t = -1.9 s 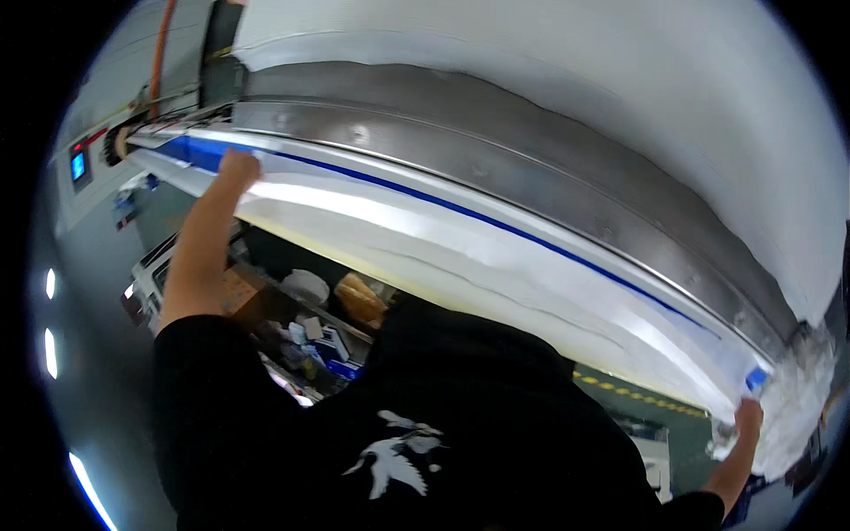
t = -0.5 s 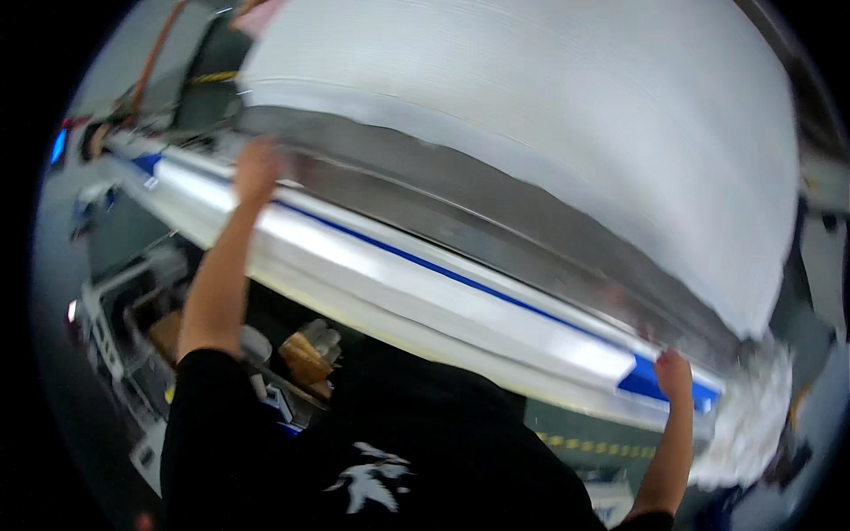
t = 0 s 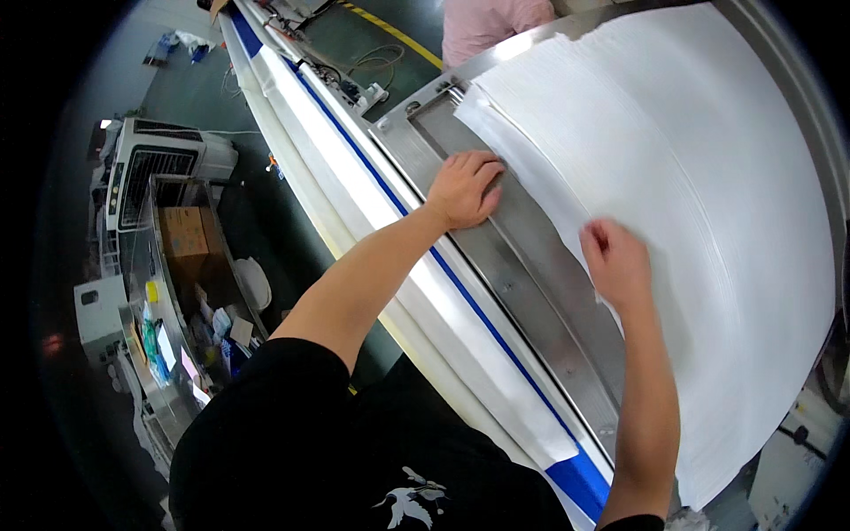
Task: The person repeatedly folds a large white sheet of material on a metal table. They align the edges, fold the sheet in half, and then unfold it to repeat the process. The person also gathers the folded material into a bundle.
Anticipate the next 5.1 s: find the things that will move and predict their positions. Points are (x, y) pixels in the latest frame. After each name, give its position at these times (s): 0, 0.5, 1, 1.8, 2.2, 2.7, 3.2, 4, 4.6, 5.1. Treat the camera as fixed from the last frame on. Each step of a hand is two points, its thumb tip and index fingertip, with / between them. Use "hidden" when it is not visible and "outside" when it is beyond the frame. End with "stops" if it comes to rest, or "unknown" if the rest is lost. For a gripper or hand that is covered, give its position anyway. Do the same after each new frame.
bundle of folded white sheets: hidden hidden hidden (575, 193) (574, 193) (575, 212) (575, 205) (573, 204) (571, 220) (569, 207)
left hand: (497, 188)/(500, 167) (479, 91)/(470, 98) (463, 104)/(458, 96) (487, 123)/(503, 96) (490, 121)/(502, 102) (476, 132)/(485, 114) (486, 124)/(505, 95) (484, 124)/(503, 100) (469, 132)/(484, 115) (481, 126)/(499, 103)
right hand: (588, 233)/(591, 236) (497, 230)/(496, 219) (532, 113)/(539, 117) (548, 108)/(557, 112) (547, 107)/(556, 111) (546, 107)/(555, 111) (540, 107)/(551, 109) (537, 106)/(546, 111) stops

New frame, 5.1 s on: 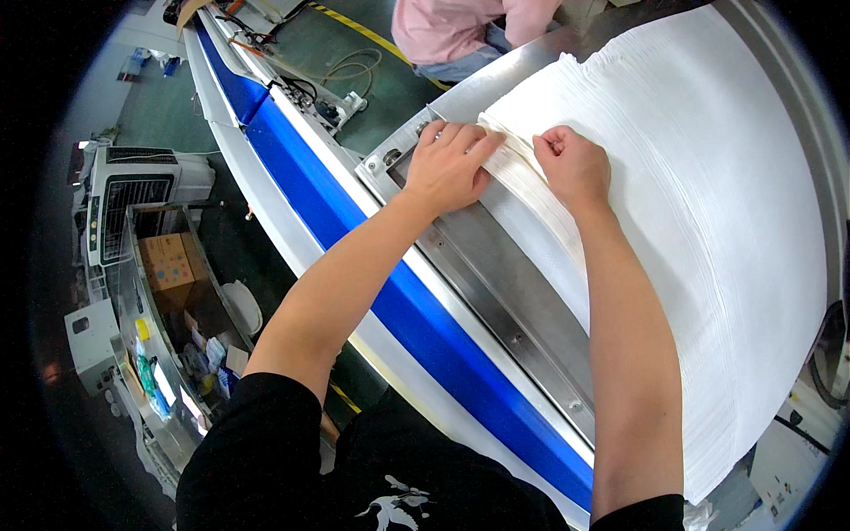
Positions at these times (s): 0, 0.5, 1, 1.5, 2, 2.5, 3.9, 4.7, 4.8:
bundle of folded white sheets: (576, 255) (578, 251) (583, 296) (597, 349) (608, 389) (611, 387) (514, 423) (440, 344) (440, 344)
left hand: (481, 166)/(502, 140) (482, 167)/(504, 146) (447, 179)/(468, 165) (432, 144)/(451, 141) (392, 104)/(402, 101) (417, 120)/(434, 117) (316, 172)/(325, 156) (502, 229)/(512, 208) (500, 235)/(511, 213)
right hand: (540, 142)/(547, 145) (539, 144)/(547, 146) (566, 260)/(573, 256) (682, 454)/(672, 457) (676, 493)/(678, 489) (679, 507)/(683, 497) (610, 530)/(615, 520) (628, 432)/(629, 432) (628, 376)/(630, 374)

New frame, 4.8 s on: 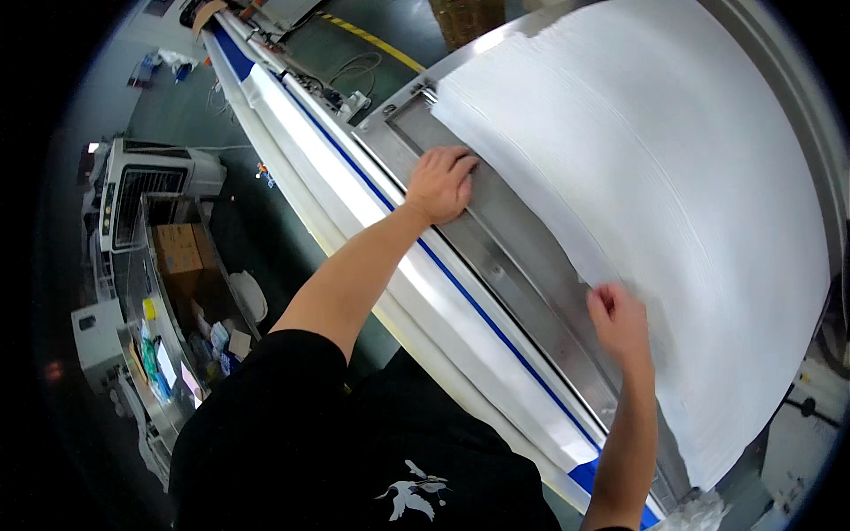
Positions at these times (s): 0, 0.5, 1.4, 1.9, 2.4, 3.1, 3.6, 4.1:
bundle of folded white sheets: hidden hidden (563, 196) (566, 205) (568, 246) (596, 327) (600, 341) (571, 363)
left hand: (466, 178)/(474, 160) (475, 185)/(481, 158) (457, 122)/(466, 101) (462, 117)/(471, 97) (438, 134)/(450, 118) (410, 86)/(416, 84) (407, 83)/(417, 84) (351, 102)/(363, 103)
right hand: (593, 299)/(598, 301) (501, 97)/(511, 102) (511, 93)/(520, 97) (509, 91)/(518, 96) (543, 179)/(548, 185) (702, 453)/(694, 458) (689, 490)/(694, 479) (679, 529)/(685, 519)

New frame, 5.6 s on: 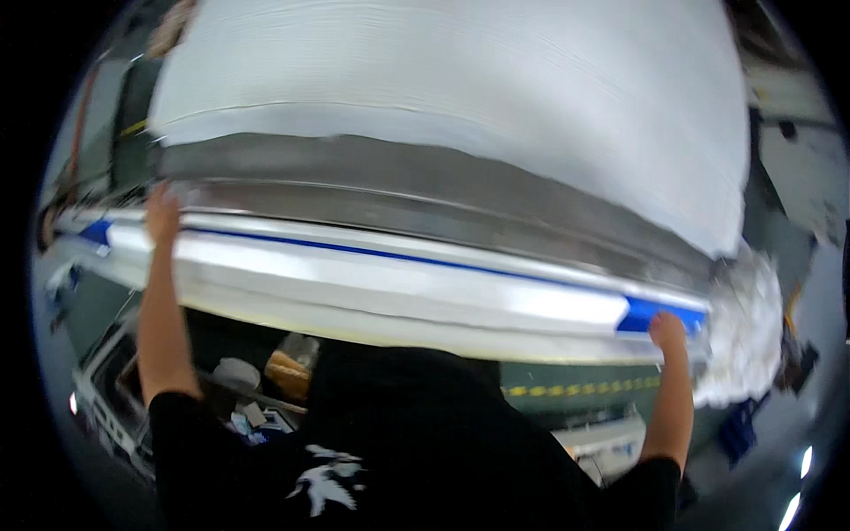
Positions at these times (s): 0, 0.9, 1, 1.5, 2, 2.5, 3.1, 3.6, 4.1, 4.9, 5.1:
bundle of folded white sheets: hidden hidden hidden (289, 94) (303, 100) (389, 128) (515, 178) (498, 181) (443, 229) (402, 276) (422, 287)
left hand: (186, 188)/(182, 175) (248, 147)/(239, 132) (248, 146)/(238, 130) (217, 113)/(201, 91) (216, 132)/(208, 114) (203, 144)/(209, 115) (188, 122)/(196, 116) (185, 121)/(195, 113) (145, 181)/(157, 171) (176, 205)/(174, 206) (174, 192)/(174, 183)
right hand: (656, 332)/(660, 332) (228, 80)/(238, 73) (229, 77)/(240, 72) (234, 70)/(244, 65) (234, 69)/(246, 64) (414, 115)/(437, 119) (722, 247)/(718, 256) (734, 292)/(732, 276) (750, 338)/(750, 322) (701, 371)/(700, 371) (700, 378)/(705, 366)

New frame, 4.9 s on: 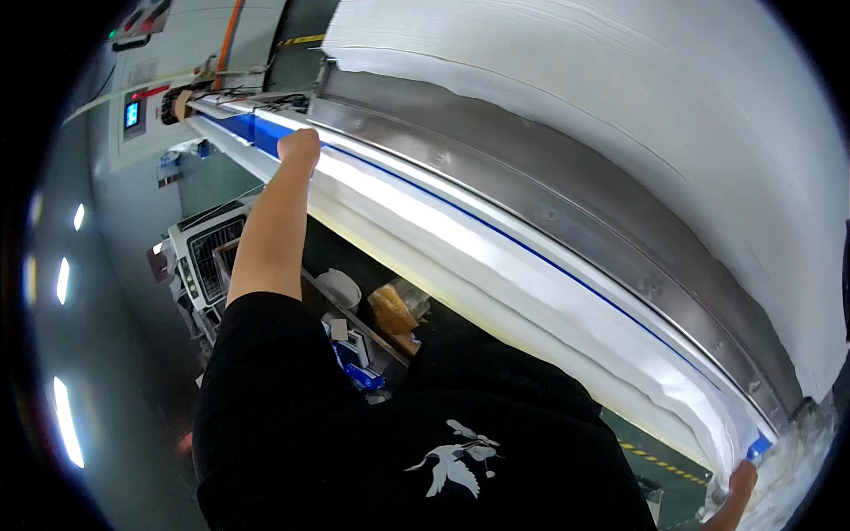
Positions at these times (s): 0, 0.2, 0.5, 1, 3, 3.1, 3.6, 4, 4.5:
bundle of folded white sheets: (525, 272) (540, 290) (589, 310) (559, 309) (289, 157) (289, 157) (289, 157) (289, 157) hidden
bundle of folded white sheets: hidden hidden hidden hidden hidden (566, 65) (575, 76) (580, 79) (588, 102)
left hand: (306, 147)/(305, 147) (306, 134)/(307, 125) (334, 114)/(335, 107) (349, 107)/(350, 99) (360, 69)/(343, 49) (346, 55)/(327, 33) (350, 58)/(338, 39) (352, 58)/(344, 38) (347, 80)/(344, 66)
right hand: (741, 471)/(741, 471) (736, 478)/(746, 468) (742, 462)/(747, 456) (733, 468)/(739, 456) (369, 13)/(382, 8) (370, 12)/(384, 7) (371, 11)/(387, 7) (372, 9)/(388, 5) (361, 35)/(377, 32)

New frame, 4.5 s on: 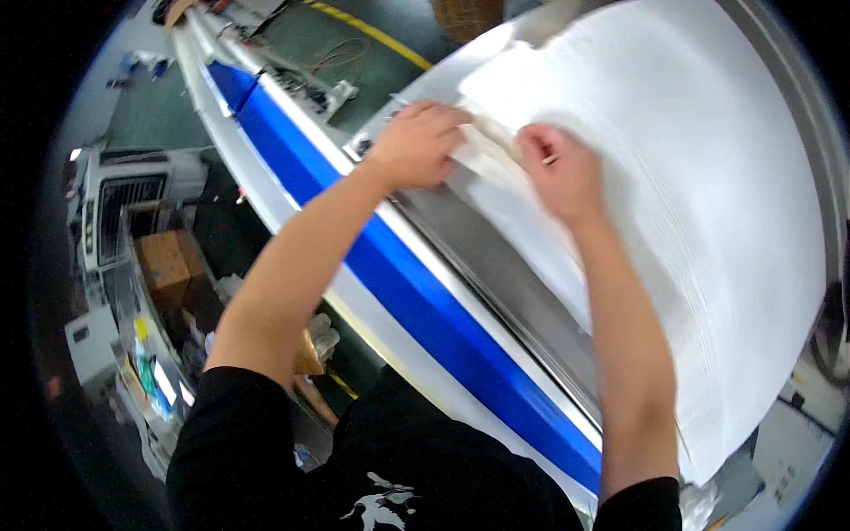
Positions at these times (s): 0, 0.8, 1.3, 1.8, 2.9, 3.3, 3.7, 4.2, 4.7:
bundle of folded white sheets: (578, 246) (562, 321) (547, 333) (535, 343) (475, 382) (516, 404) (446, 329) stops
left hand: (444, 155)/(454, 139) (392, 90)/(400, 88) (388, 94)/(395, 92) (343, 104)/(363, 101) (312, 163)/(319, 144) (348, 166)/(354, 151) (448, 173)/(448, 155) (474, 191)/(484, 172) (472, 193)/(481, 169)
right hand: (524, 146)/(528, 146) (695, 451)/(685, 455) (682, 481)/(687, 474) (682, 521)/(688, 509) (616, 522)/(623, 512) (619, 504)/(628, 496) (633, 469)/(636, 469) (561, 194)/(565, 190) (506, 100)/(516, 101)

